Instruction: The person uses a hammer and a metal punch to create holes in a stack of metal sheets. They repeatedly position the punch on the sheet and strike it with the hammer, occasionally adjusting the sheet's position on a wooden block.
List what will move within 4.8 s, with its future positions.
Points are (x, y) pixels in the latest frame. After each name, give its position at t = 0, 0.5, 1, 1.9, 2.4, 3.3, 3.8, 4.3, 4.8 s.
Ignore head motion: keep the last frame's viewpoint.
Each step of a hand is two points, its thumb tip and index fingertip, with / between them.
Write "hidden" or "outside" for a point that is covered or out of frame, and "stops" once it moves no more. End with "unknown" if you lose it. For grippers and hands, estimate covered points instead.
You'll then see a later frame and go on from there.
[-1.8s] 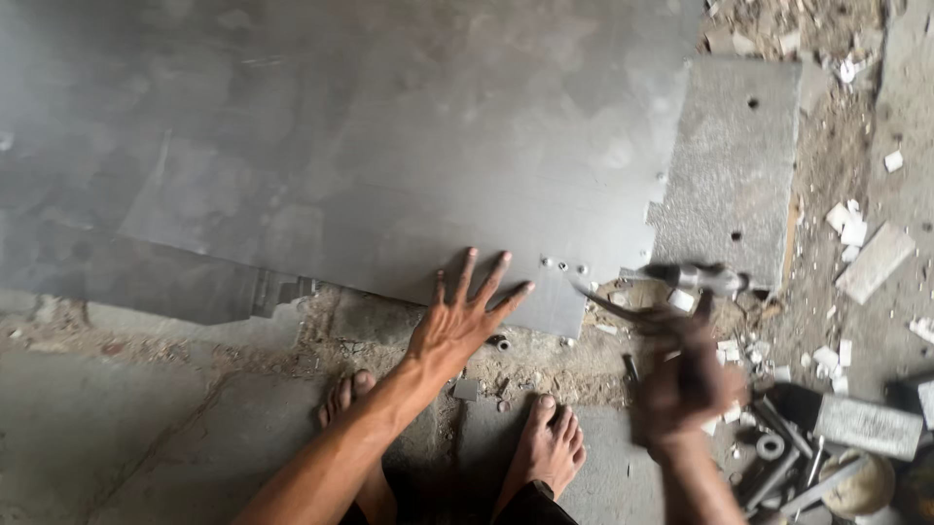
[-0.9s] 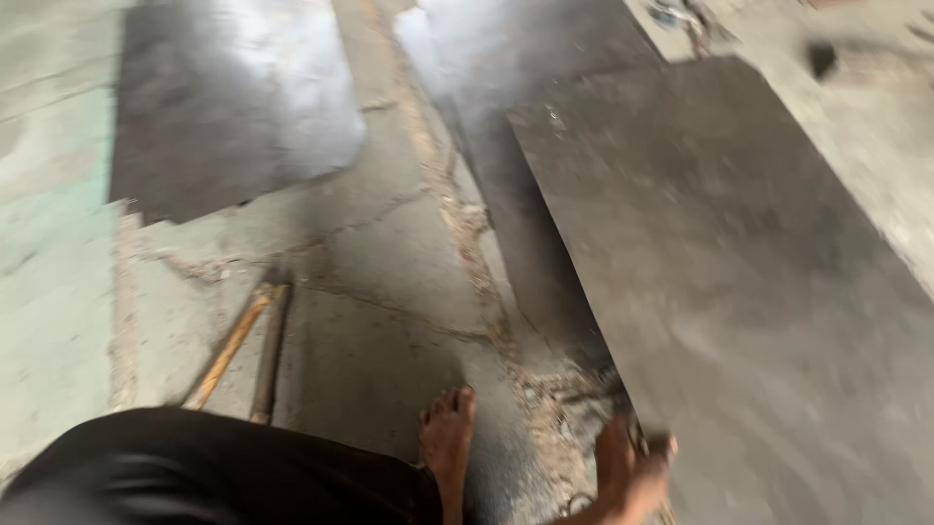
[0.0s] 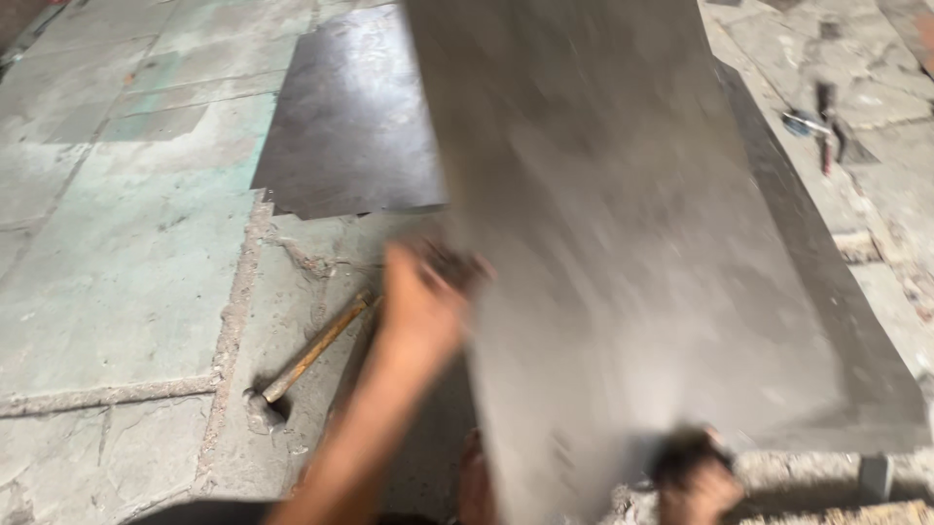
gray metal sheet with notched corners: (613, 233) (377, 153) (377, 153) (377, 153) hidden hidden hidden hidden hidden
gray metal sheet with notched corners: (825, 277) (825, 277) (825, 277) (611, 292) outside outside outside stops
left hand: (476, 265)/(443, 254) (294, 315)/(285, 306) (560, 389)/(553, 372) (557, 441)/(552, 460) (704, 480)/(690, 467) (860, 519)/(828, 507) outside outside outside
right hand: (689, 410)/(674, 400) (483, 464)/(484, 451) outside (765, 441)/(744, 440) outside outside outside outside outside

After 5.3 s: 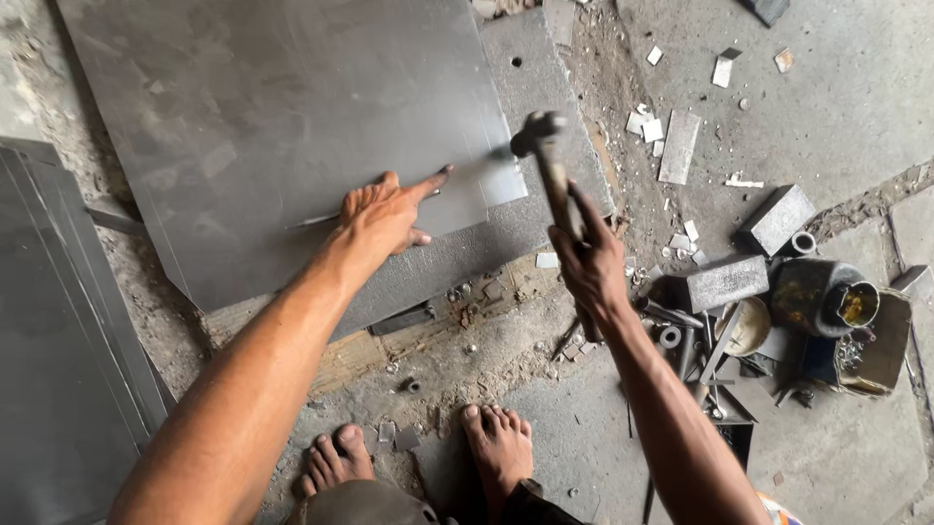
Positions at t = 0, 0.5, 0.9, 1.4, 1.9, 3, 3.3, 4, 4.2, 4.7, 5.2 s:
gray metal sheet with notched corners: (292, 117) (301, 135) (305, 138) (297, 151) (277, 147) (220, 135) (222, 133) (212, 144) (216, 139) (217, 120) (217, 120)
ball-peen hammer with wooden handle: (560, 211) (561, 207) (558, 226) (548, 256) (532, 280) (546, 300) (546, 300) (543, 344) (560, 338) (532, 274) (543, 300)
slender steel punch: (358, 210) (351, 209) (357, 206) (361, 206) (395, 204) (290, 295) (287, 298) (319, 234) (324, 232) (425, 219) (393, 204)
left hand: (422, 243)/(440, 172) (420, 241)/(439, 170) (420, 240)/(437, 166) (423, 237)/(440, 163) (422, 229)/(400, 179) (276, 268)/(278, 274) (278, 266)/(278, 271) (284, 237)/(241, 235) (297, 238)/(236, 232) (402, 246)/(435, 224) (390, 235)/(404, 250)
right hand: (560, 232)/(581, 185) (554, 238)/(572, 193) (550, 252)/(567, 204) (544, 280)/(557, 232) (529, 307)/(546, 256) (538, 326)/(556, 277) (538, 328)/(557, 278) (541, 375)/(557, 317) (563, 377)/(579, 318) (588, 351)/(590, 303) (563, 358)/(573, 287)

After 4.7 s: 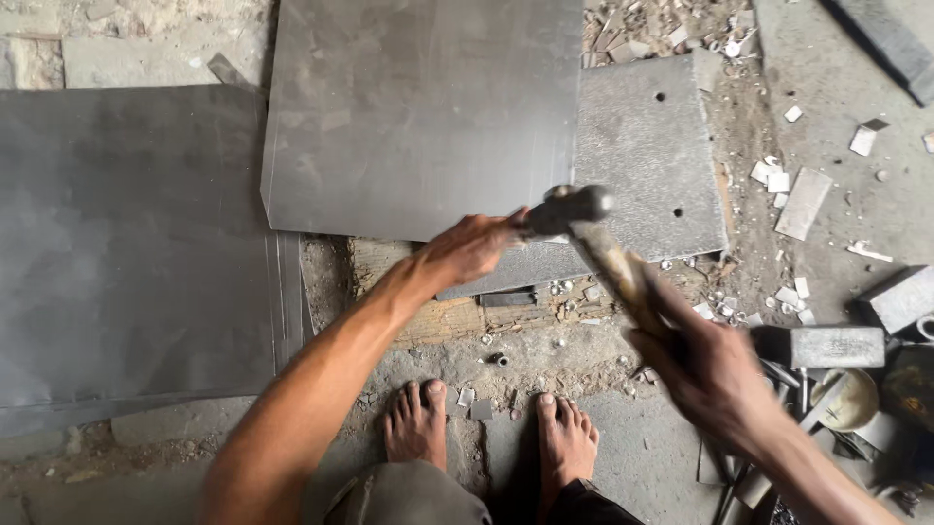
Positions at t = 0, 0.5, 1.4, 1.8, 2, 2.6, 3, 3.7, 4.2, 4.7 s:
gray metal sheet with notched corners: (423, 102) (423, 102) (412, 132) (416, 147) (417, 156) (451, 154) (475, 155) (480, 161) (491, 159) (491, 159)
ball-peen hammer with wooden handle: (625, 284) (634, 307) (605, 331) (582, 307) (575, 305) (595, 343) (593, 343) (593, 342) (695, 347) (748, 336)
slender steel punch: (518, 226) (497, 206) (379, 266) (388, 275) (387, 271) (354, 285) (385, 292) (421, 231) (508, 224) (516, 237)
left hand: (510, 233)/(546, 218) (503, 221)/(515, 234) (400, 244)/(390, 252) (418, 245)/(387, 251) (416, 245)/(392, 250) (367, 247)/(358, 260) (405, 260)/(389, 275) (419, 226)/(393, 203) (489, 230)/(513, 227) (486, 244)/(528, 230)
right hand: (667, 366)/(679, 322) (643, 362)/(668, 299) (603, 371)/(624, 318) (576, 339)/(591, 294) (568, 337)/(588, 292) (591, 373)/(612, 333) (589, 372)/(612, 331) (589, 369)/(610, 326) (636, 386)/(649, 334) (655, 380)/(669, 316)

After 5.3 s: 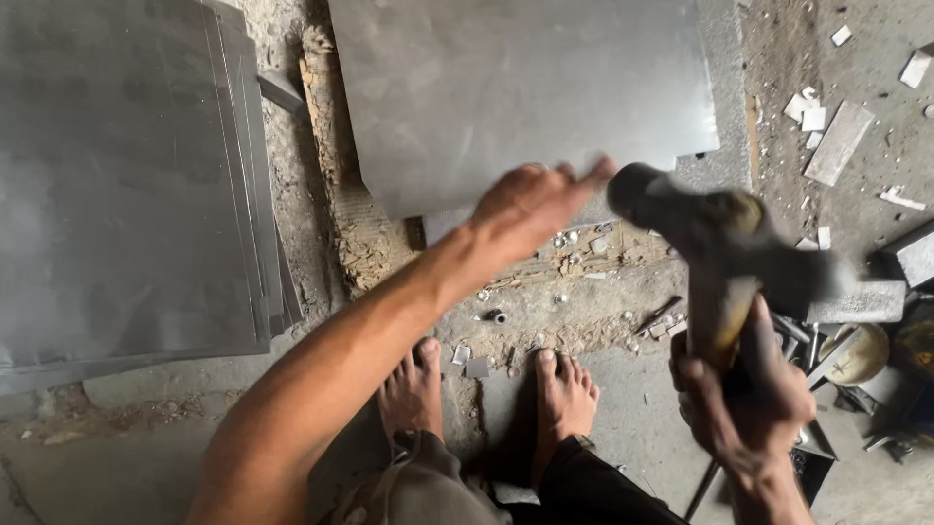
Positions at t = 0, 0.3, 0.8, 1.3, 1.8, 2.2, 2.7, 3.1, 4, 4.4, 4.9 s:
gray metal sheet with notched corners: (525, 80) (525, 80) (525, 80) (549, 80) (583, 77) (582, 81) (592, 67) (592, 67) (592, 67) (592, 67) (593, 26)
ball-peen hammer with wooden handle: (722, 299) (569, 242) (578, 283) (581, 314) (585, 306) (587, 313) (869, 338) hidden (578, 265) (582, 286) (634, 414)
slender steel punch: (584, 178) (480, 145) (419, 146) (400, 182) (438, 160) (415, 169) (552, 183) (514, 178) (465, 139) (459, 137) (451, 128)
left hand: (548, 191)/(569, 170) (481, 147)/(485, 140) (441, 145)/(438, 139) (430, 189)/(420, 215) (455, 166)/(453, 174) (426, 164)/(405, 144) (518, 178)/(558, 158) (494, 180)/(531, 167) (479, 148)/(474, 130) (473, 144)/(462, 119) (485, 147)/(469, 160)
right hand: (685, 356)/(731, 311) (577, 293)/(583, 247) (576, 308)/(594, 262) (593, 338)/(620, 295) (590, 338)/(616, 294) (590, 338)/(616, 294) (764, 352)/(732, 338) (640, 318)/(647, 256) (576, 283)/(589, 234) (574, 297)/(594, 251) (635, 351)/(639, 332)

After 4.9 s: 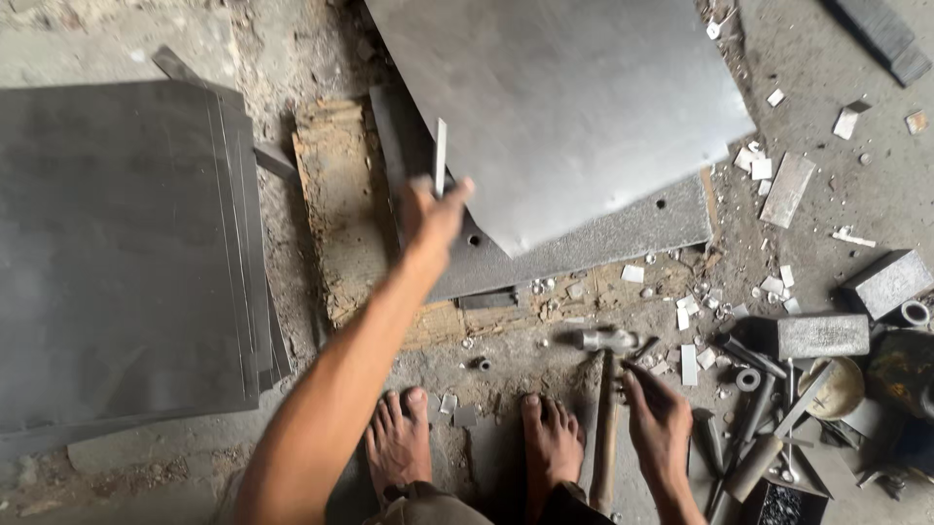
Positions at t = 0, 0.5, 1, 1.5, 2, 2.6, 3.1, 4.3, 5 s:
gray metal sheet with notched corners: (555, 88) (580, 116) (450, 162) (233, 119) (235, 129) (224, 132) (238, 138) stops
ball-peen hammer with wooden handle: (607, 408) (625, 441) (625, 441) (625, 441) (625, 441) (591, 364) (636, 369) (662, 310) (566, 256)
slender steel punch: (439, 175) (424, 177) (497, 330) (306, 283) (277, 291) (410, 213) (454, 210) (519, 258) (453, 154)
left hand: (471, 191)/(456, 203) (451, 154)/(440, 174) (528, 311)/(510, 324) (322, 247)/(318, 269) (293, 254)/(294, 273) (409, 204)/(384, 186) (462, 208)/(464, 194) (536, 248)/(535, 244) (467, 164)/(456, 133)
right hand: (623, 377)/(626, 360) (624, 374)/(616, 386) (770, 368)/(770, 346) (565, 184)/(564, 178) (540, 201)/(544, 194) (600, 374)/(621, 352) (631, 418)/(645, 385) (648, 376)/(676, 323) (566, 298)/(582, 249)

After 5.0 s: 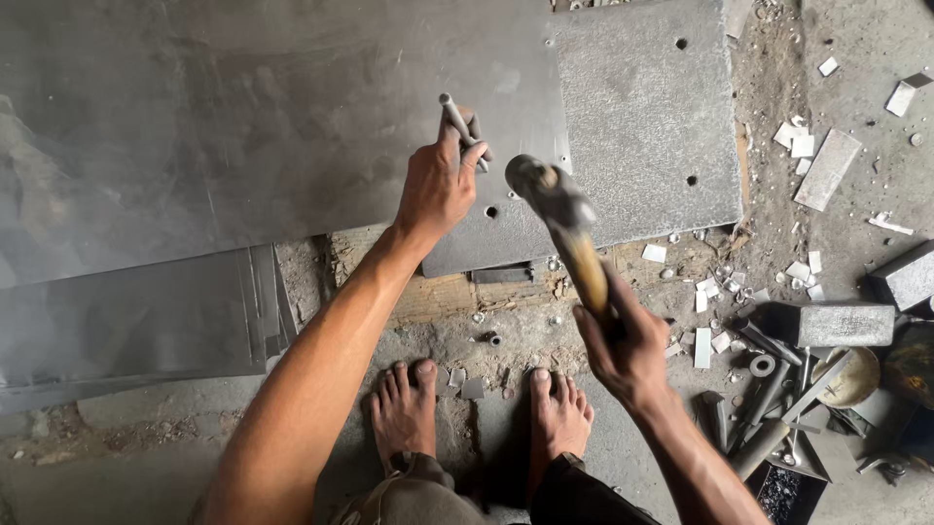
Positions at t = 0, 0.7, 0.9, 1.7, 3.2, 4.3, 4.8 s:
gray metal sheet with notched corners: (241, 117) (236, 112) (231, 104) (307, 128) (293, 126) stops
ball-peen hammer with wooden handle: (581, 260) (610, 377) (610, 377) (610, 377) (864, 380) (561, 268) (609, 353)
slender steel punch: (464, 131) (238, 274) (229, 276) (348, 260) (503, 203) (462, 156) (333, 242)
left hand: (479, 142)/(468, 108) (245, 246)/(246, 258) (241, 241)/(238, 265) (367, 237)/(373, 253) (491, 214)/(513, 194) (470, 164)/(462, 142) (353, 240)/(334, 226)
right hand: (577, 293)/(599, 242) (585, 245)/(590, 239) (556, 183)/(553, 192) (666, 182)/(669, 181) (687, 405)/(728, 330) (567, 308)/(588, 263) (601, 389)/(605, 372)

